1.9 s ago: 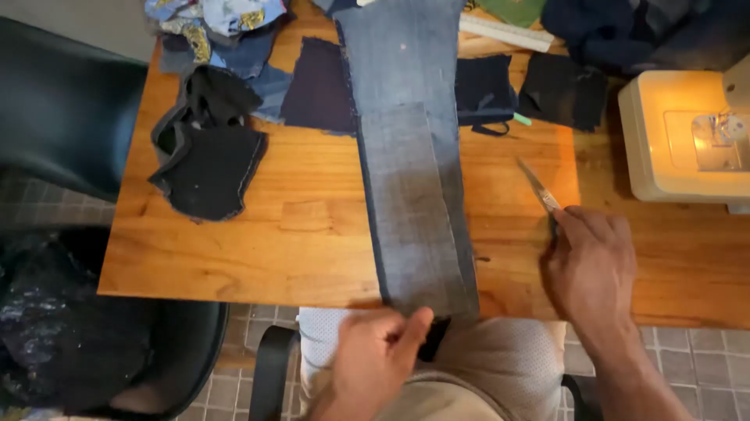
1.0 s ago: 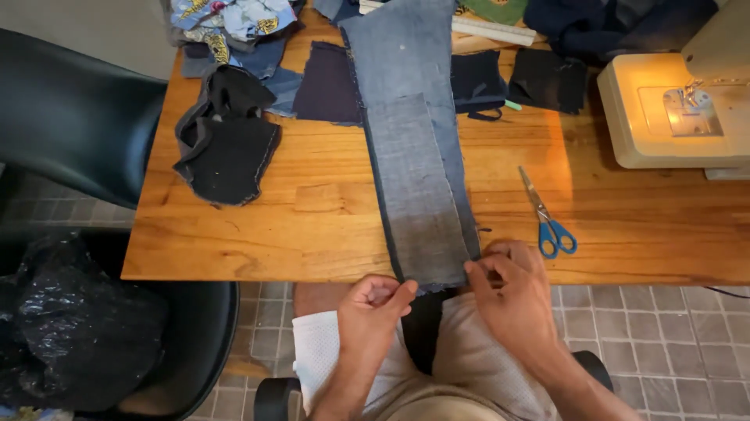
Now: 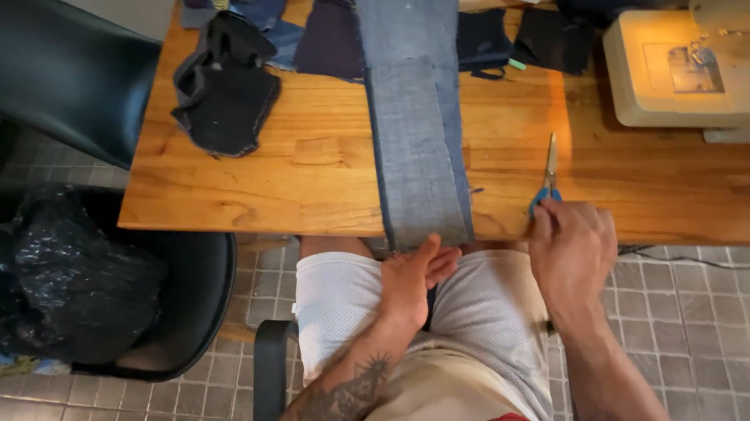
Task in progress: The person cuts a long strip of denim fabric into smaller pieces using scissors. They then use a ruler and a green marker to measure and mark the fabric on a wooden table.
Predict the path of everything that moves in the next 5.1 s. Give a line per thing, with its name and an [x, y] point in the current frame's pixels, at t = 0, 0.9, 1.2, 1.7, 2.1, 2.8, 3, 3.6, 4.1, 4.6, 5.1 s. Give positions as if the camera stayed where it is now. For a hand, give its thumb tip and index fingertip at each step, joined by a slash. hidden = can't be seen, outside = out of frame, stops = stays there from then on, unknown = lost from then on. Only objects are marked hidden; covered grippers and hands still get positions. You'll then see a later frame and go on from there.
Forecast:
blue-handled scissors: [550, 185] [484, 280] [479, 294] [481, 272] [471, 273] [468, 278] [469, 276] [464, 277] [466, 283] [464, 276] [462, 274]
left hand: [435, 238]/[442, 246] [447, 226]/[456, 239] [458, 234]/[460, 240] [466, 228]/[477, 235] [459, 235]/[475, 241] [456, 236]/[470, 239] [458, 238]/[474, 239] [451, 242]/[469, 241] [452, 241]/[462, 247] [450, 245]/[464, 252] [449, 253]/[454, 251]
right hand: [541, 209]/[543, 207] [487, 313]/[484, 286] [482, 330]/[475, 306] [490, 305]/[477, 285] [473, 305]/[466, 282] [469, 311]/[461, 288] [472, 307]/[463, 284] [466, 307]/[460, 282] [467, 314]/[461, 287] [466, 302]/[458, 280] [463, 299]/[454, 282]

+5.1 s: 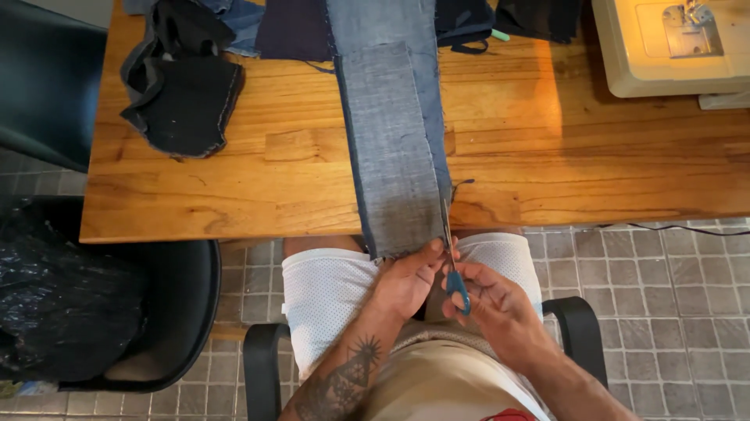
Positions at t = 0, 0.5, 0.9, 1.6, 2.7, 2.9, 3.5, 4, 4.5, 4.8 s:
blue-handled scissors: [452, 267] [453, 263] [449, 258] [444, 252] [438, 237] [437, 229] [437, 212] [433, 198] [429, 185] [430, 178]
long blue denim strip: [389, 33] [389, 39] [387, 40] [384, 41] [382, 41] [385, 42] [392, 42] [392, 45] [391, 48] [393, 54]
grey denim rectangle: [389, 150] [390, 153] [389, 154] [386, 155] [384, 153] [385, 154] [387, 157] [387, 162] [386, 167] [387, 173]
left hand: [438, 246]/[442, 243] [442, 248]/[438, 255] [439, 248]/[436, 255] [428, 232]/[447, 243] [429, 237]/[425, 254] [426, 235]/[421, 242] [429, 241]/[421, 234] [426, 248]/[419, 240] [426, 258]/[418, 248] [427, 265]/[425, 265]
right hand: [454, 294]/[444, 275] [456, 293]/[448, 269] [459, 289]/[450, 266] [451, 281]/[442, 259] [442, 266]/[431, 247] [441, 257]/[428, 243] [436, 235]/[431, 224] [431, 220]/[427, 215] [427, 206]/[422, 201] [429, 200]/[421, 199]

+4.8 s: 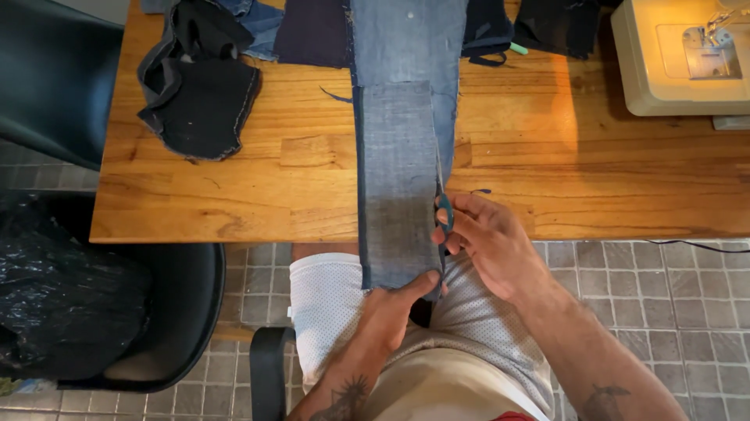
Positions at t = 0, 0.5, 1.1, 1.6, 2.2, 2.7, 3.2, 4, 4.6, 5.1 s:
blue-handled scissors: [442, 192] [442, 185] [443, 175] [444, 168] [446, 168] [445, 170] [445, 172] [443, 189] stops
long blue denim strip: [410, 68] [410, 74] [414, 75] [414, 76] [416, 73] [418, 74] [405, 29] stops
grey denim rectangle: [397, 184] [398, 190] [401, 196] [403, 199] [405, 178] [403, 174] [402, 172] [396, 173] [398, 177] [394, 158]
left hand: [435, 276]/[433, 276] [436, 284]/[437, 289] [438, 295]/[439, 301] [434, 292]/[445, 294] [382, 106]/[374, 89] [361, 102]/[364, 109] [426, 127]/[471, 104] [396, 118]/[394, 97] [426, 108]/[420, 107] [419, 158]/[420, 135]
right hand: [441, 213]/[432, 212] [442, 205]/[435, 206] [440, 188]/[434, 195] [442, 181]/[429, 185] [447, 181]/[441, 184] [448, 185]/[439, 184] [450, 182]/[446, 193] [452, 216]/[441, 204] [452, 221]/[439, 204] [443, 212]/[435, 198]

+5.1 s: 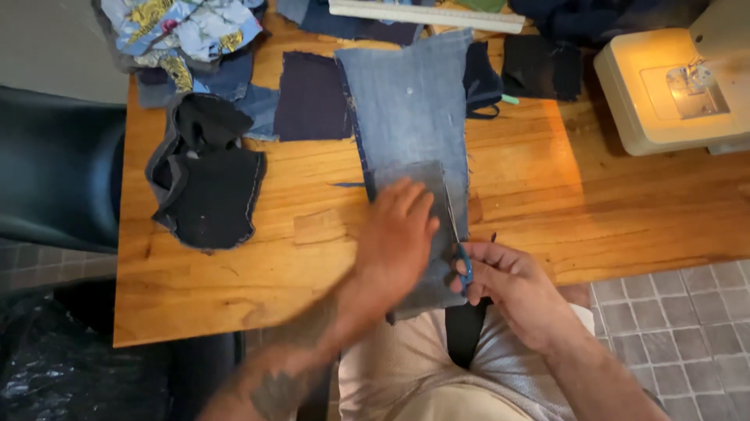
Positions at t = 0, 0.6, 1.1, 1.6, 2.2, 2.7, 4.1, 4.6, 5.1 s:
blue-handled scissors: [459, 243] [462, 237] [454, 234] [458, 229] [453, 210] [451, 199] [465, 227] [466, 234] [469, 242]
grey denim rectangle: [424, 178] [424, 178] [424, 178] [424, 178] [424, 178] [424, 178] [439, 266] [445, 272] [415, 188]
left hand: [434, 217]/[431, 195] [449, 281]/[445, 241] [522, 337]/[462, 255] [518, 342]/[465, 251] [517, 341]/[470, 253] [515, 344]/[470, 250] [425, 212]/[416, 185] [433, 211]/[429, 206] [413, 81]/[396, 86]
right hand: [466, 270]/[455, 255] [477, 259]/[462, 257] [452, 251]/[444, 256] [460, 250]/[452, 242] [451, 226]/[444, 227] [451, 208]/[444, 210] [473, 233]/[462, 234] [473, 246]/[461, 247] [474, 260]/[464, 255]

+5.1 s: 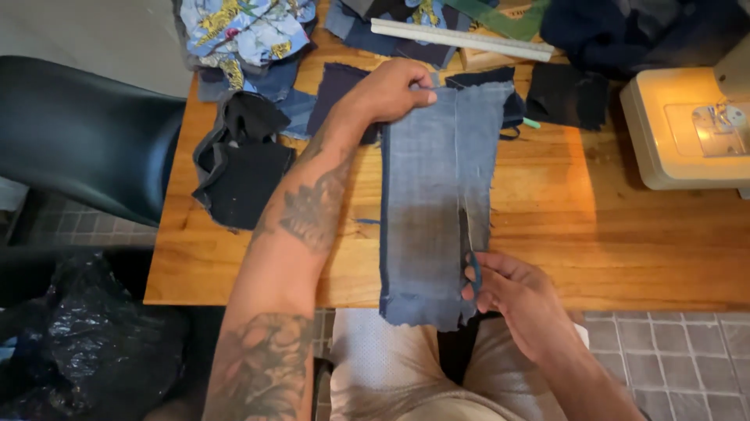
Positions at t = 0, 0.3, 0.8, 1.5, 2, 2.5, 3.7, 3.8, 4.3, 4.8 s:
blue-handled scissors: [471, 251] [473, 256] [474, 255] [500, 222] [436, 197] [496, 199] [491, 259] [475, 283] [440, 316] [440, 320]
long blue denim strip: [475, 187] [475, 187] [475, 187] [472, 174] [468, 167] [475, 180] [473, 207] stops
grey denim rectangle: [422, 191] [423, 171] [424, 166] [418, 219] [418, 219] [418, 219] [418, 219] [418, 219] [422, 215] [417, 213]
left hand: [437, 95]/[420, 99] [428, 87]/[421, 86] [433, 79]/[429, 78] [417, 270]/[388, 269] [421, 368]/[396, 388] [411, 374]/[393, 366] [384, 165]/[381, 163] [373, 117]/[380, 120] [390, 123]/[388, 128] [373, 110]/[369, 106]
right hand: [474, 269]/[465, 263] [474, 274]/[465, 268] [474, 274]/[465, 267] [513, 246]/[495, 218] [445, 199]/[438, 208] [502, 208]/[480, 208] [511, 261]/[494, 266] [485, 305]/[472, 282] [450, 359]/[447, 319] [449, 364]/[447, 322]

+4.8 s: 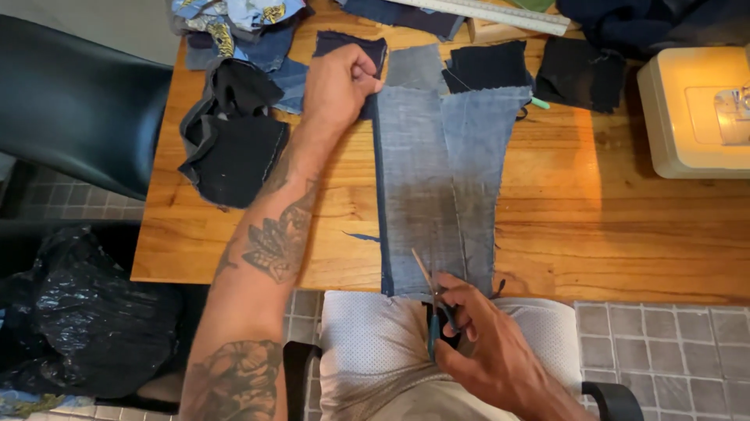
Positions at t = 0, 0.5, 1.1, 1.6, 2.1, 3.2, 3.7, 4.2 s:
blue-handled scissors: [436, 302] [437, 301] [495, 302] [484, 336] [460, 293] [466, 297] [469, 286] [473, 280]
long blue denim strip: [473, 187] [473, 187] [473, 187] [473, 187] [480, 201] [496, 211] stops
grey denim rectangle: [417, 192] [422, 195] [421, 192] [421, 192] [420, 200] [432, 214] stops
left hand: [374, 81]/[370, 76] [390, 91]/[381, 87] [479, 317]/[461, 280] [454, 297]/[452, 287] [446, 296]/[445, 294] [451, 319]/[448, 317] [451, 323]/[447, 323] [452, 330]/[447, 329]
right hand: [443, 345]/[443, 305] [443, 348]/[443, 308] [503, 330]/[488, 307] [498, 360]/[475, 346] [465, 320]/[448, 305] [464, 319]/[453, 301] [467, 307]/[454, 294] [470, 301]/[460, 287]

